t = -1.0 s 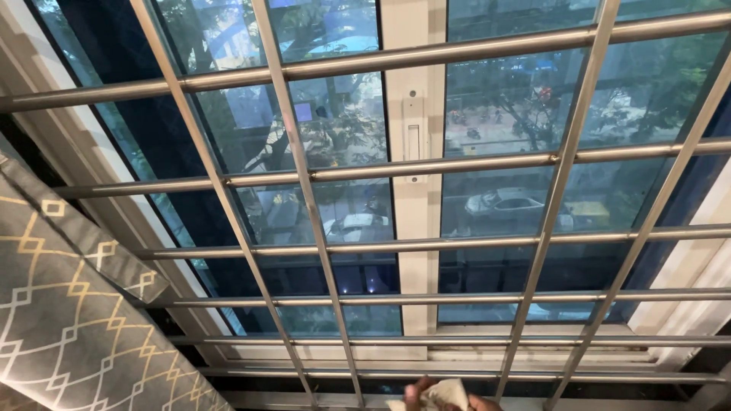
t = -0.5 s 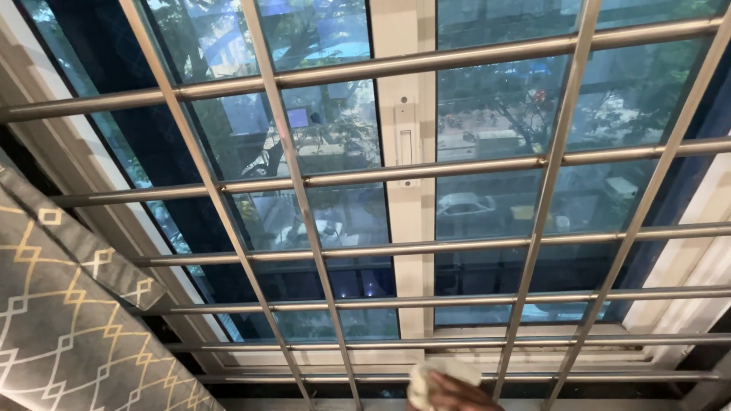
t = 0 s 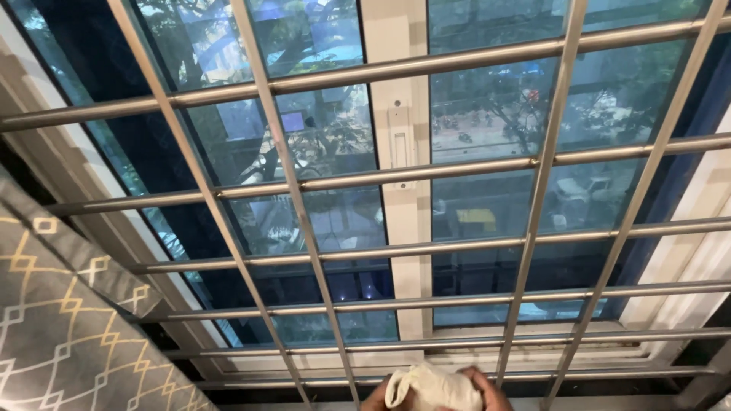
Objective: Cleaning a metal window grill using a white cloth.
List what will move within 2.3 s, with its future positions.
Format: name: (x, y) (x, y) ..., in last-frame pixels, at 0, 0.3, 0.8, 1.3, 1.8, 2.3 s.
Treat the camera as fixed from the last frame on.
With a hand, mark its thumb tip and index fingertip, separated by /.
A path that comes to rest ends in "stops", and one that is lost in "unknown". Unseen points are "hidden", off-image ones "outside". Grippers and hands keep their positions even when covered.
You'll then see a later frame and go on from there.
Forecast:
white cleaning cloth: (434, 388) (431, 324) (443, 287) (476, 287) (370, 295) (465, 294)
left hand: (412, 392)/(408, 378) (410, 348)/(403, 334) (440, 323)/(433, 283) (475, 315)/(466, 279) (371, 319)/(359, 290) (463, 309)/(451, 278)
right hand: outside/(458, 370) (448, 331)/(453, 297) (450, 311)/(445, 281) (486, 305)/(485, 278) (382, 318)/(378, 288) (487, 321)/(474, 282)

